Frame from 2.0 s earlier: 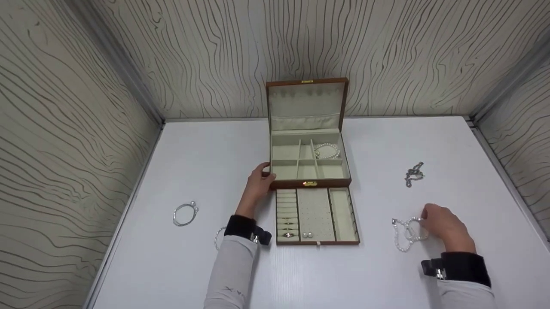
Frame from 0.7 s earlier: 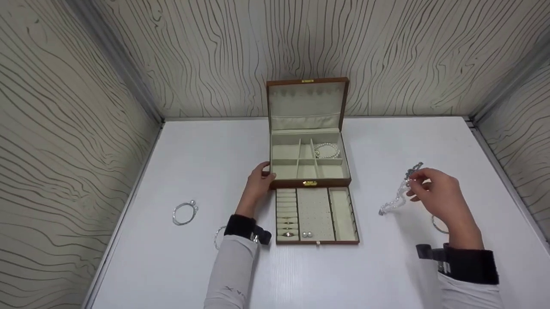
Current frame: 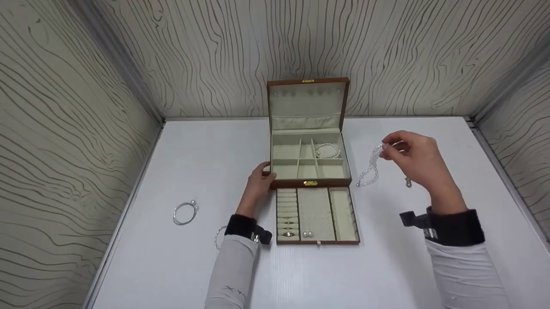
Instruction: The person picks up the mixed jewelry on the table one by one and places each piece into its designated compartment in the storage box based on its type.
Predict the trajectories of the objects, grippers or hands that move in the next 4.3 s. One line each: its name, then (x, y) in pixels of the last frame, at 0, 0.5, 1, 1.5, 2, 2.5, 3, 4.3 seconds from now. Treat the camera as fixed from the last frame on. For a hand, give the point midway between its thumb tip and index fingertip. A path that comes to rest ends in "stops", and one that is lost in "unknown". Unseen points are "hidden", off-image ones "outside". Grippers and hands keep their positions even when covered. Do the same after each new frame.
white pearl bracelet: (371, 167) (339, 153) (332, 166) (329, 172) stops
right hand: (390, 154) (356, 148) (344, 165) (337, 174) (338, 177) (339, 182) (340, 180) (435, 214)

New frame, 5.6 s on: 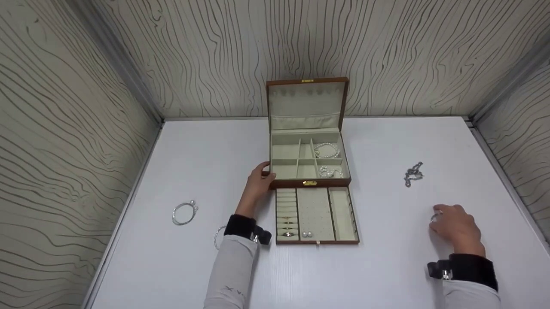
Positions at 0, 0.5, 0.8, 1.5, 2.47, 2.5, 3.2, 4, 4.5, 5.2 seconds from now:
segmented silver bangle: (438, 219) (437, 219) (429, 213) (344, 182) (291, 169) (290, 169) (291, 170) (286, 173) stops
right hand: (442, 223) (443, 225) (431, 218) (343, 190) (293, 175) (293, 175) (293, 177) (290, 177) (295, 176) (340, 166)

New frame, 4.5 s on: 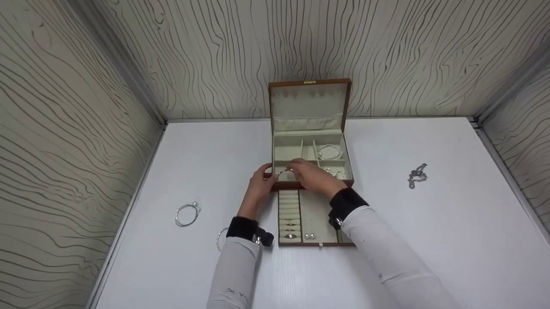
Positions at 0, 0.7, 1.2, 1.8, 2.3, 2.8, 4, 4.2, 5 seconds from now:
silver bangle with bell charm: (187, 215) (187, 215) (187, 215) (187, 215) (187, 215) (189, 213) (197, 209) (203, 204) (258, 181)
left hand: (281, 177) (281, 177) (281, 177) (280, 181) (232, 200) (196, 217) (203, 212) (209, 208) (266, 185)
right hand: (297, 178) (343, 167) (356, 170) stops

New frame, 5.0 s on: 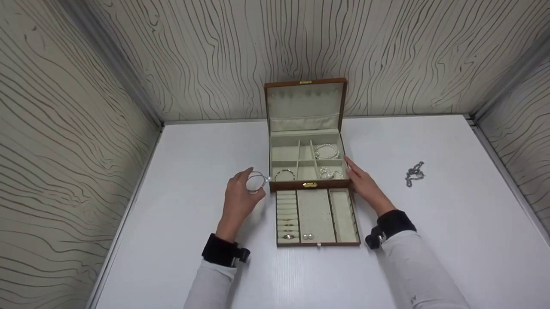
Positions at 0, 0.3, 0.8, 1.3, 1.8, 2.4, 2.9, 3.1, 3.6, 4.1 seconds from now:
silver bangle with bell charm: (255, 182) (276, 175) (285, 158) (288, 155) (288, 153) (287, 154) stops
left hand: (264, 186) (281, 177) (295, 173) (297, 166) (295, 165) (293, 167) (294, 168) (295, 171) (260, 174) (242, 223)

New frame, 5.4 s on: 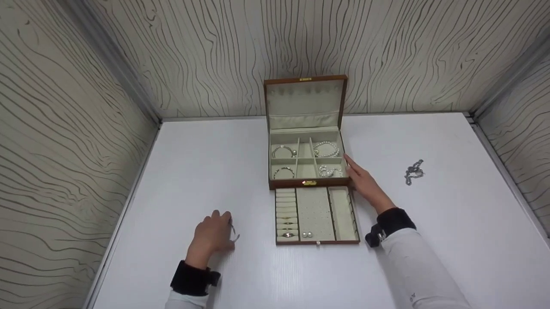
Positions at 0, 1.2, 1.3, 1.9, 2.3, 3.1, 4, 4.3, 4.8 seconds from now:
twisted silver bangle: (231, 233) (294, 183) (298, 177) (307, 163) (309, 163) (307, 170) (307, 171) (308, 172) (307, 179)
left hand: (237, 242) (306, 190) (309, 185) (319, 169) (321, 172) (320, 178) (323, 181) (324, 181) (305, 172)

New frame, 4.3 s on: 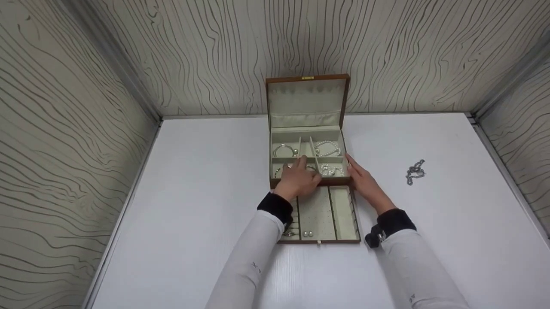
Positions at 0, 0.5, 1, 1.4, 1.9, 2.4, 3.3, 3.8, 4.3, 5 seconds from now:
dark metal chain: (416, 172) (416, 172) (416, 172) (416, 172) (416, 172) (416, 172) (411, 172) (398, 188) stops
left hand: (325, 180) (306, 171) (278, 167) (280, 174) (280, 179) stops

